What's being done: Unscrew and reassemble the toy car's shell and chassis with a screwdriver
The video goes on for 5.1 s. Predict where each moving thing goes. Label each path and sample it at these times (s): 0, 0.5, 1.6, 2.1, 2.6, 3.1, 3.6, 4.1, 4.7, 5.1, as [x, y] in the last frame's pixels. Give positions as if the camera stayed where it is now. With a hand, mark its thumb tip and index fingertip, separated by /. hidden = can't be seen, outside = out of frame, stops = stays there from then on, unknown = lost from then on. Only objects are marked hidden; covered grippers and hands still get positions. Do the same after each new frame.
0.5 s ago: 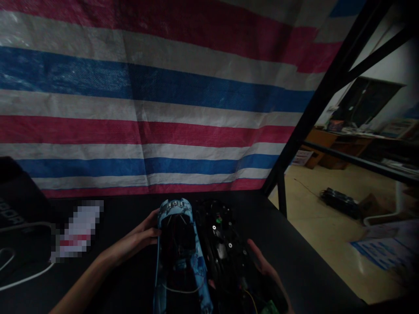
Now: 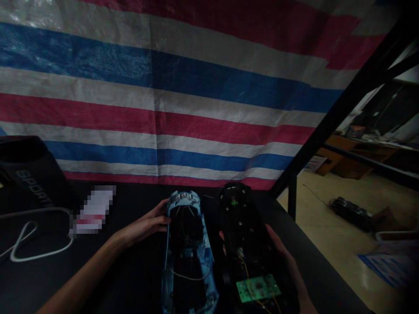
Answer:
black toy car chassis: [249, 251] hidden [188, 270] [189, 244] [189, 246] [189, 245] [189, 246] [191, 254] [191, 255] [192, 258]
black-handled screwdriver: hidden hidden hidden [235, 255] [232, 239] [227, 231] [227, 224] [226, 230] [233, 217] [227, 226]

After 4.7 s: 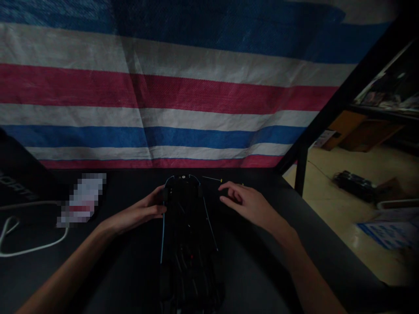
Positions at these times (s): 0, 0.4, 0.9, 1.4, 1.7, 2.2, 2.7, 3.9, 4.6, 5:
black-handled screwdriver: [232, 198] [226, 208] [220, 200] [220, 201] [219, 201] [217, 197] [216, 206] [211, 203] [216, 202] [218, 205]
right hand: [221, 199]/[218, 193] [221, 212]/[216, 206] [227, 197]/[228, 188] [227, 199]/[227, 189] [226, 200]/[227, 189] [206, 192]/[206, 190] [200, 203]/[201, 202] [202, 206]/[198, 202] [207, 205]/[203, 204] [209, 208]/[202, 206]

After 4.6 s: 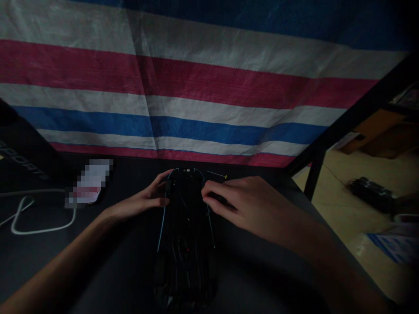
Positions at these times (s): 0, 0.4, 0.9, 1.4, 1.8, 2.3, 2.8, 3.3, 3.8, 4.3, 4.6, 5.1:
black-handled screwdriver: [219, 199] [218, 201] [217, 204] [219, 203] [214, 197] [218, 189] [262, 212] [256, 210] [180, 216] [172, 212] [171, 214] [161, 182]
right hand: [209, 200]/[204, 198] [210, 203]/[203, 200] [212, 207]/[204, 204] [211, 204]/[205, 206] [211, 168]/[218, 187] [202, 182]/[202, 189] [251, 211]/[250, 212] [253, 213]/[246, 212] [179, 220]/[171, 217] [170, 220]/[161, 214] [169, 220]/[160, 216] [147, 189]/[150, 191]

